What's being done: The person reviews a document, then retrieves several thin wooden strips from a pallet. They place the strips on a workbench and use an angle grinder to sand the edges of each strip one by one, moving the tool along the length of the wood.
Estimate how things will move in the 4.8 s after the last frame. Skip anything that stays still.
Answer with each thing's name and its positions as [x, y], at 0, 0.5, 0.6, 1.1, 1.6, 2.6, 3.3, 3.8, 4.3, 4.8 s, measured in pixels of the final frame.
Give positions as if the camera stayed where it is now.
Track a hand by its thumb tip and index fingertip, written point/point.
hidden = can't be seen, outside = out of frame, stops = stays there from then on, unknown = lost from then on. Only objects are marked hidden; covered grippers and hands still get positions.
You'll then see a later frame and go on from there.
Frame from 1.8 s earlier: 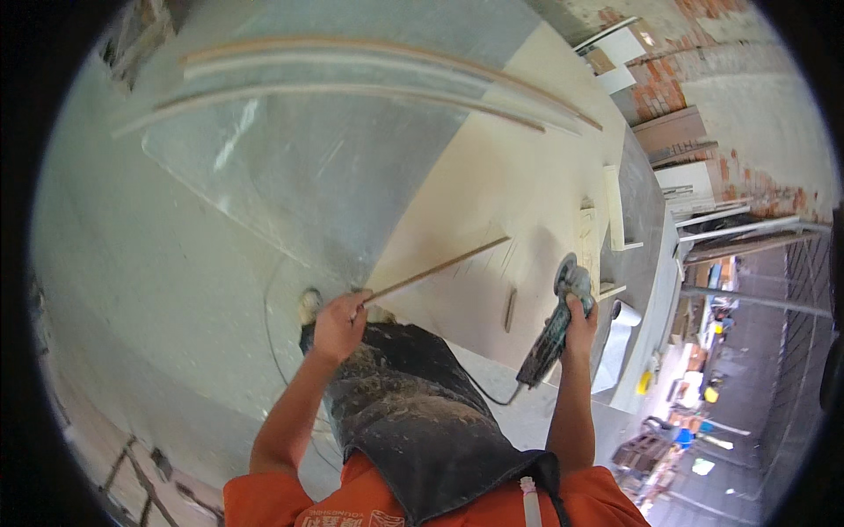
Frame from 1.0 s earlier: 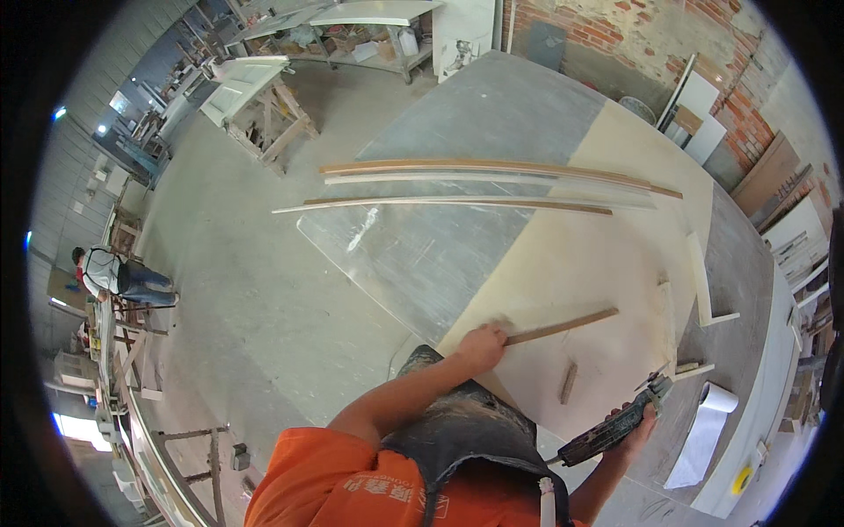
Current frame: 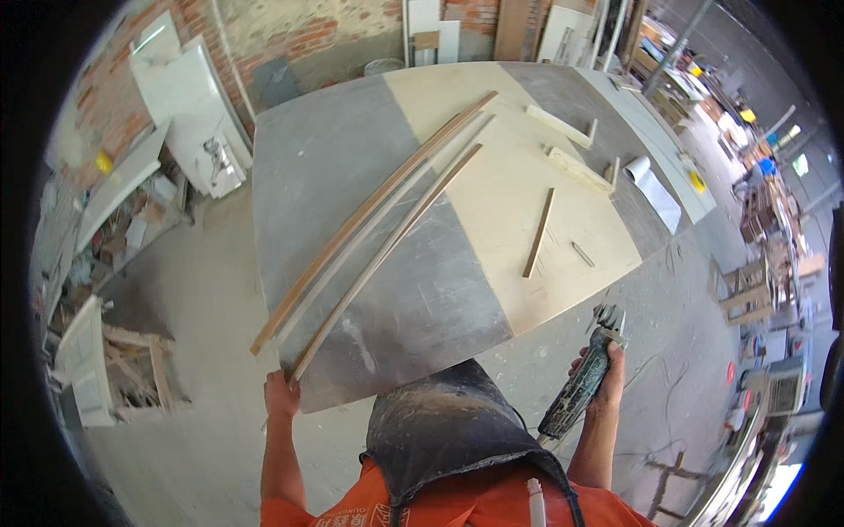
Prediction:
angle grinder: [584, 375] [573, 392] [569, 395] [559, 411] [473, 464] [374, 416] [373, 408] [379, 405] stops
long thin wooden strip: [376, 263] [400, 222] [406, 219] [445, 216] [445, 260] [425, 243] [421, 255] stops
left hand: [296, 384]/[285, 374] [319, 354]/[315, 349] [335, 349]/[331, 343] [400, 308]/[395, 297] [427, 319]/[432, 295] [388, 324]/[402, 323] [389, 327]/[404, 330] stops
right hand: [610, 345]/[599, 345] [600, 369]/[594, 365] [595, 373]/[590, 369] [586, 391]/[582, 387] [505, 455]/[486, 447] [395, 403]/[379, 396] [384, 400]/[381, 392] [389, 396]/[385, 389] stops

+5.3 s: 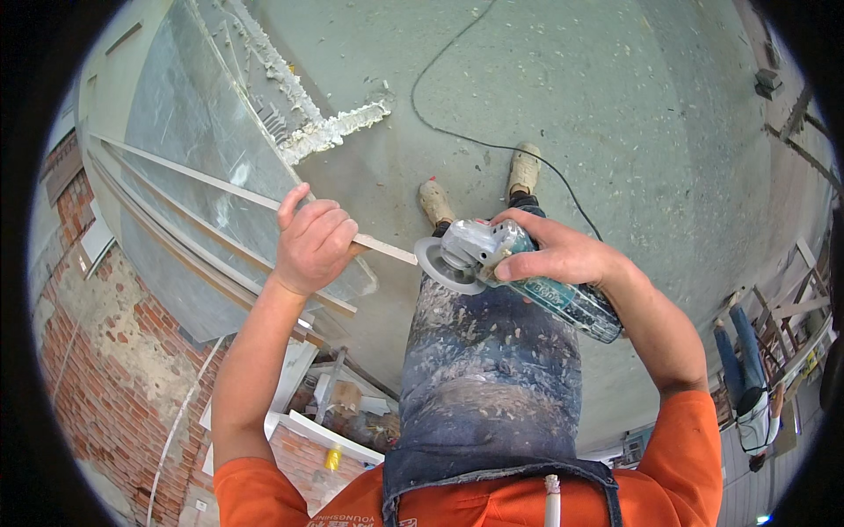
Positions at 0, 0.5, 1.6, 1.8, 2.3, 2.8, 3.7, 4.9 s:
angle grinder: [519, 275] [517, 273] [517, 255] [493, 246] [491, 250] [512, 254] [547, 330] [501, 335]
long thin wooden strip: [244, 194] [242, 192] [244, 194] [240, 193] [241, 193] [245, 193] [252, 144] [320, 60]
medium wooden strip: [215, 232] [215, 232] [215, 232] [215, 232] [215, 232] [215, 232] [215, 232] [283, 183]
left hand: [365, 237]/[353, 227] [359, 234]/[354, 229] [366, 243]/[353, 229] [365, 245]/[350, 230] [367, 244]/[351, 233] [366, 242]/[350, 231] [404, 218]/[394, 194] [421, 264]/[440, 255]

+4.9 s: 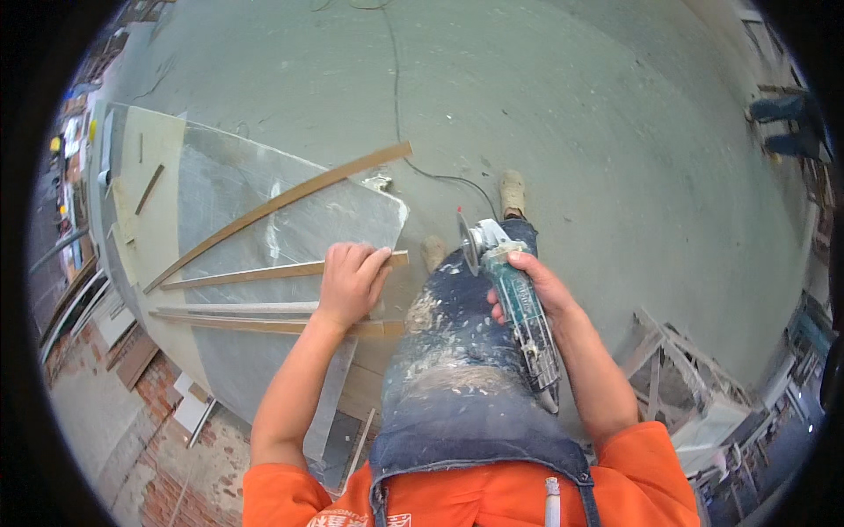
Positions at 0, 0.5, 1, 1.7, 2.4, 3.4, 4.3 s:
angle grinder: [514, 303] [508, 311] [508, 305] [511, 307] [580, 327] [578, 315] [574, 363]
medium wooden strip: [277, 271] [316, 250] [315, 252] [306, 256] [280, 268] [215, 408] [317, 337]
left hand: [387, 273]/[389, 252] [430, 236]/[432, 216] [430, 238]/[431, 219] [435, 239]/[437, 220] [291, 259]/[288, 251] [162, 487]/[170, 476] [245, 370]/[256, 372]
right hand: [512, 251]/[492, 270] [504, 270]/[494, 270] [505, 265]/[487, 279] [509, 262]/[493, 279] [605, 297]/[573, 309] [602, 284]/[570, 301] [606, 330]/[575, 328]

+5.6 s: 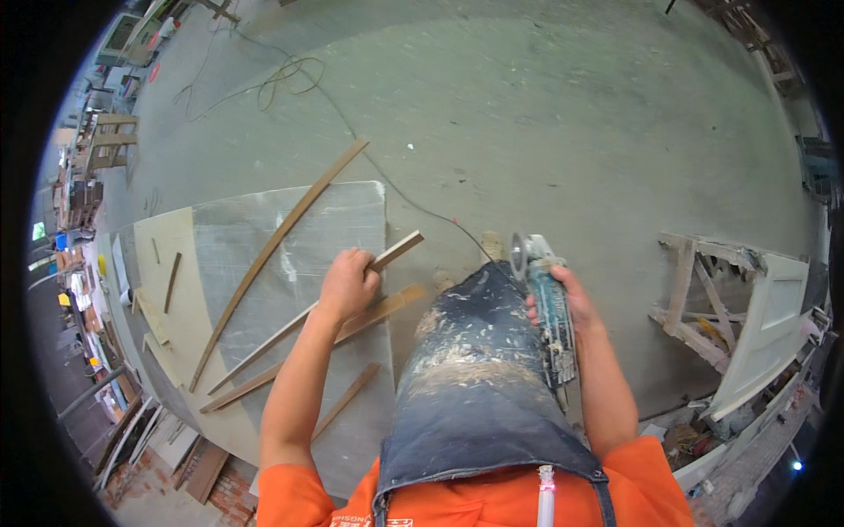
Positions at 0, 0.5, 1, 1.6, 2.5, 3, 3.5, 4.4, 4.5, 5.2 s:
angle grinder: [547, 307] [507, 286] [508, 285] [511, 284] [598, 297] [606, 297] [582, 329] [570, 305] stops
white-edged wooden strip: [311, 311] [318, 309] [322, 309] [320, 313] [316, 313] [162, 266] [190, 313] [345, 305] [345, 308] [341, 326]
left hand: [371, 273]/[370, 263] [393, 269]/[391, 248] [396, 269]/[396, 246] [396, 269]/[397, 248] [300, 333]/[295, 328] [160, 309]/[148, 305] [87, 389]/[98, 399] [243, 356]/[245, 354] [243, 359]/[245, 357] [237, 369]/[238, 367]
right hand: [557, 263]/[532, 284] [491, 247]/[484, 263] [486, 251]/[485, 259] [487, 249]/[488, 255] [612, 265]/[589, 290] [623, 265]/[596, 290] [601, 281]/[573, 298] [566, 272]/[546, 280] [563, 270]/[545, 272] [549, 273]/[538, 264]

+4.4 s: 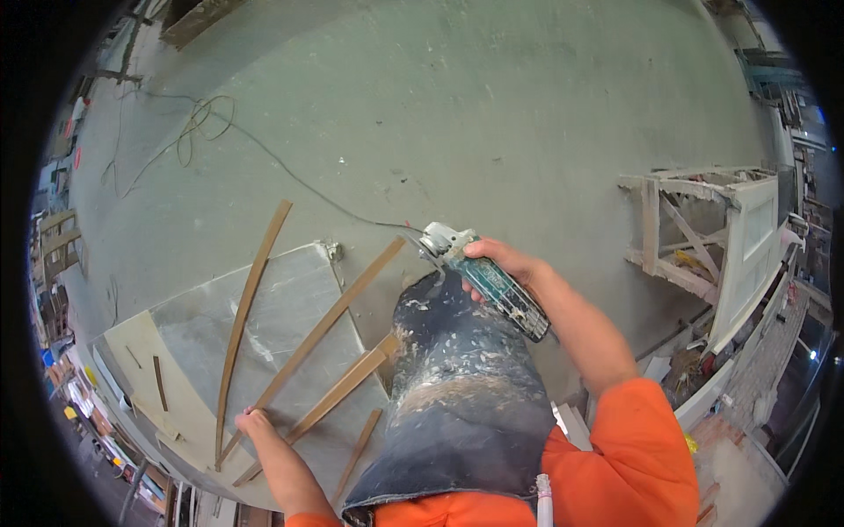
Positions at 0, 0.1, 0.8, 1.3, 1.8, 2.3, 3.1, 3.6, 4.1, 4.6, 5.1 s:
angle grinder: [485, 277] [486, 277] [483, 276] [478, 269] [540, 276] [575, 266] [564, 277] [557, 284] [533, 290] [485, 285] [463, 287]
long thin wooden strip: [240, 323] [240, 323] [240, 323] [240, 323] [240, 323] [240, 323] [255, 341] [114, 439] [174, 444] [284, 333] [303, 356]
white-edged wooden strip: [314, 339] [315, 341] [317, 358] [320, 354] [239, 361] [228, 331] [213, 333] stops
left hand: [241, 412]/[243, 411] [242, 415]/[243, 413] [240, 426]/[241, 425] [246, 419]/[251, 408] [206, 412]/[210, 406] [203, 382]/[206, 378] [233, 388]/[229, 383] [120, 452]/[109, 450] unknown
right hand: [466, 248]/[457, 261] [462, 248]/[455, 254] [453, 254]/[448, 248] [449, 247]/[448, 240] [523, 238]/[523, 266] [588, 246]/[576, 277] unknown

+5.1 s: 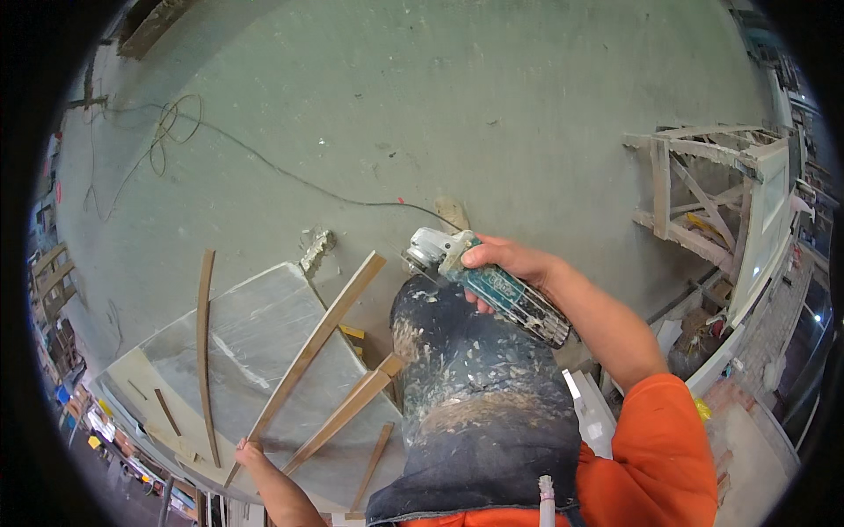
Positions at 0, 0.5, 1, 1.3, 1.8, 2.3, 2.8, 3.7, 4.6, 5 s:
angle grinder: [491, 283] [490, 289] [474, 292] [556, 237] [503, 317] [498, 324] [496, 323] [581, 276] [592, 317] [585, 322]
long thin wooden strip: [307, 353] [324, 362] [354, 392] [350, 383] [337, 386] [326, 386] [324, 382] [274, 337] [249, 349] [249, 349]
left hand: [240, 447]/[241, 450] [244, 446]/[246, 449] [244, 445]/[249, 449] [238, 439]/[242, 444] [233, 444]/[238, 447] [232, 443]/[236, 447] [234, 440]/[238, 446] [246, 417]/[246, 410] [298, 432]/[282, 426] [311, 437]/[300, 426]
right hand: [462, 257]/[455, 259] [471, 269]/[452, 250] [473, 286]/[452, 254] [544, 198]/[527, 197] [482, 297]/[473, 288] [477, 311]/[470, 287] [477, 307]/[468, 292] [589, 238]/[577, 274] [604, 279]/[577, 298] [594, 282]/[569, 293]

